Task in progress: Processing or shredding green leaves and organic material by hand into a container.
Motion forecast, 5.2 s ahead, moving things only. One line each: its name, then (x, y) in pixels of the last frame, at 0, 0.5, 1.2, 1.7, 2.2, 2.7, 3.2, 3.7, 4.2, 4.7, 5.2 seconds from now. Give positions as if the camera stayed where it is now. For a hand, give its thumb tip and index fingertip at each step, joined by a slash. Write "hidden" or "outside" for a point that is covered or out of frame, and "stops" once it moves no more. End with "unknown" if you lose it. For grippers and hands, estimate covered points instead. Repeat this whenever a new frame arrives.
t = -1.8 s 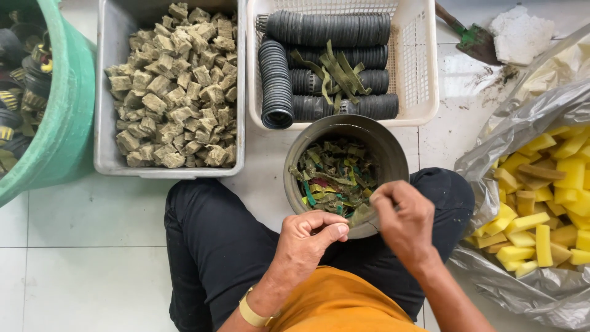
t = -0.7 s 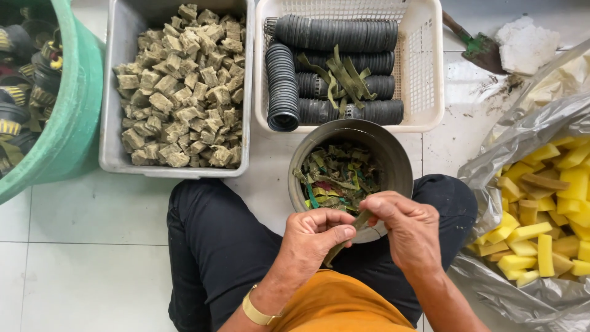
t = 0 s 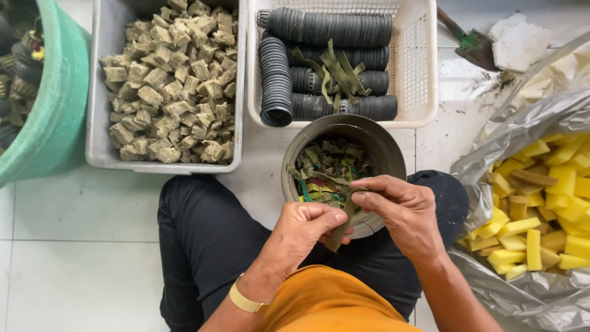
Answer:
olive green fabric strip: (343, 221) (340, 205) (333, 197) (329, 184) (327, 190) (323, 188) (315, 197) (350, 210) (342, 220) (334, 221) (327, 210)
left hand: (341, 212)/(349, 219) (334, 202)/(342, 206) (328, 198)/(337, 203) (321, 191)/(331, 191) (331, 196)/(337, 193) (331, 194)/(339, 189) (326, 203)/(333, 194) (337, 216)/(348, 209) (339, 215)/(343, 204) (332, 215)/(341, 193) (319, 221)/(331, 193)
right hand: (362, 195)/(358, 181) (347, 214)/(350, 205) (376, 193)/(374, 193) (359, 196)/(365, 197) (347, 202)/(351, 196) (352, 196)/(356, 189) (371, 187)/(365, 183) (370, 196)/(367, 184) (381, 183)/(377, 182) (358, 206)/(359, 188) (347, 195)/(348, 186)

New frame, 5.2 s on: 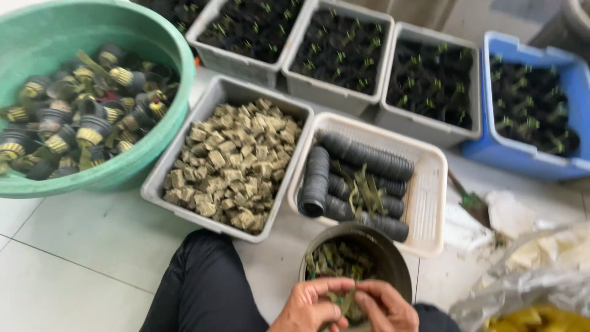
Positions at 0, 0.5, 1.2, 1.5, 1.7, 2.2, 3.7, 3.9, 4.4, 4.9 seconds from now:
olive green fabric strip: (341, 305) (320, 272) (344, 281) (347, 285) (350, 292) (347, 301) (350, 316) (353, 320) (397, 230) (378, 188)
bunch of green and multicolored fabric scraps: (340, 262) (340, 262) (340, 262) (340, 262) (340, 262) (340, 262) (340, 262) (340, 262) (340, 262) (341, 277)
left hand: (335, 311)/(350, 289) (320, 279)/(324, 258) (335, 293)/(343, 268) (341, 296)/(349, 271) (342, 301)/(354, 279) (346, 303)/(353, 282) (351, 314)/(352, 281) (355, 316)/(360, 293) (325, 281)/(329, 278) (324, 255)/(332, 243)
right hand: (361, 297)/(363, 289) (366, 278)/(368, 268) (374, 273)/(375, 271) (356, 290)/(358, 280) (358, 291)/(359, 288) (375, 296)/(378, 292) (379, 298)/(377, 297) (373, 307)/(369, 299) (427, 226)/(428, 218) (346, 281)/(351, 268)

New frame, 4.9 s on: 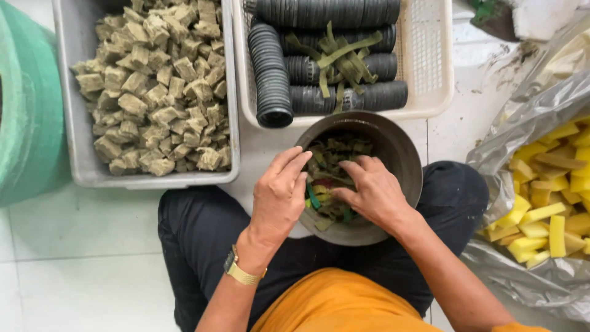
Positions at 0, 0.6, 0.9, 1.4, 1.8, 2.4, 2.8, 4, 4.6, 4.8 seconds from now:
bunch of green and multicolored fabric scraps: (334, 180) (363, 175) (356, 180) (337, 172) (351, 172) (347, 175) (354, 166) (344, 193) (346, 191) (350, 187)
left hand: (302, 172)/(307, 153) (352, 206)/(353, 174) (326, 185)/(327, 179) (343, 244)/(331, 232) (320, 229)/(320, 217) (325, 164)/(327, 165) (306, 166)/(303, 136) (328, 190)/(332, 167) (350, 203)/(342, 182) (320, 184)/(319, 172)
right hand: (341, 183)/(343, 165) (390, 185)/(385, 181) (396, 172)/(390, 162) (348, 199)/(342, 172) (379, 183)/(367, 162) (390, 179)/(380, 149) (318, 204)/(309, 192) (367, 222)/(347, 187) (375, 214)/(351, 182) (387, 207)/(362, 176)

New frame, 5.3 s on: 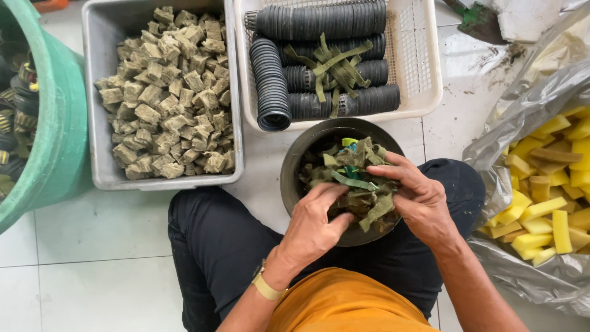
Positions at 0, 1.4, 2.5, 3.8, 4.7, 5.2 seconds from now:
olive green fabric strip: (378, 211) (368, 193) (356, 215) (348, 205) (358, 201) (345, 186)
left hand: (339, 212)/(342, 189) (354, 208)/(359, 202) (350, 216)/(359, 205) (337, 221)/(344, 207) (351, 206)/(359, 196) (344, 198)/(346, 191)
right hand: (398, 203)/(375, 173) (391, 182)/(388, 166) (370, 197)/(372, 191) (377, 202)/(379, 195) (375, 200)/(366, 193) (355, 214)/(369, 210)

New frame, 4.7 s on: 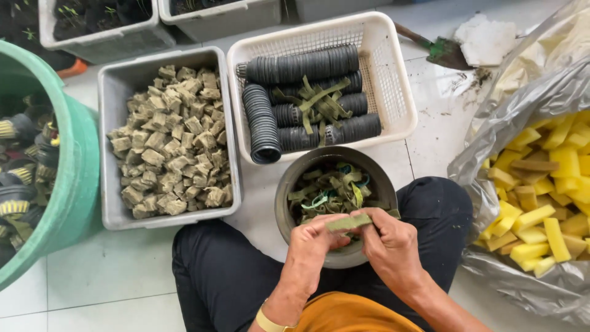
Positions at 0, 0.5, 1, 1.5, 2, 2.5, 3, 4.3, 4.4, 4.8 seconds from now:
olive green fabric strip: (348, 222) (336, 209) (352, 241) (347, 247) (346, 241) (337, 247) (339, 255) (352, 228) (348, 227) (336, 230)
left hand: (341, 227)/(348, 218) (334, 220)/(337, 214) (350, 231)/(353, 219) (349, 245)/(354, 225) (345, 245)/(350, 226) (337, 244)/(342, 232) (338, 251)/(342, 235) (344, 238)/(351, 234) (340, 236)/(348, 233) (319, 230)/(331, 231)
right hand: (363, 221)/(355, 214) (346, 235)/(358, 230) (357, 228)/(358, 222) (357, 226)/(359, 218) (356, 231)/(357, 221) (365, 221)/(367, 217) (369, 218)/(368, 215) (359, 233)/(363, 228) (370, 225)/(373, 223) (360, 235)/(355, 206)

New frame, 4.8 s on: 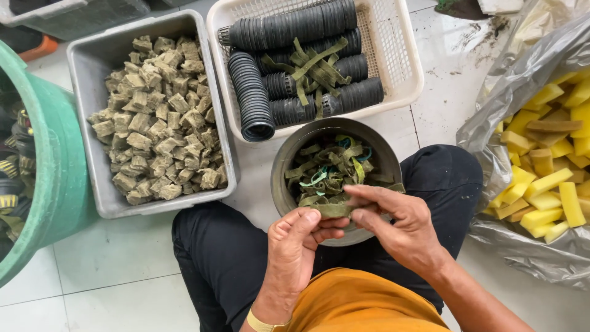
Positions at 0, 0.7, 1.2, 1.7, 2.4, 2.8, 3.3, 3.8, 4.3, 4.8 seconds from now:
olive green fabric strip: (332, 211) (325, 207) (318, 195) (319, 138) (335, 132) (319, 117) (329, 117) (320, 131) (310, 147) (332, 154)
left hand: (314, 212)/(327, 212) (334, 210)/(342, 206) (317, 199)/(328, 193) (314, 140)/(329, 131) (344, 148)/(350, 143) (332, 132)/(340, 130) (326, 130)/(335, 129) (319, 142)/(326, 137) (310, 157)/(320, 152) (337, 172)/(343, 169)
right hand: (358, 214)/(351, 184) (347, 202)/(349, 196) (343, 195)/(346, 187) (358, 144)/(361, 134) (361, 149)/(364, 146) (356, 138)/(357, 128) (383, 135)/(381, 129) (395, 155)/(391, 149) (378, 162)/(377, 152) (353, 176)/(356, 169)

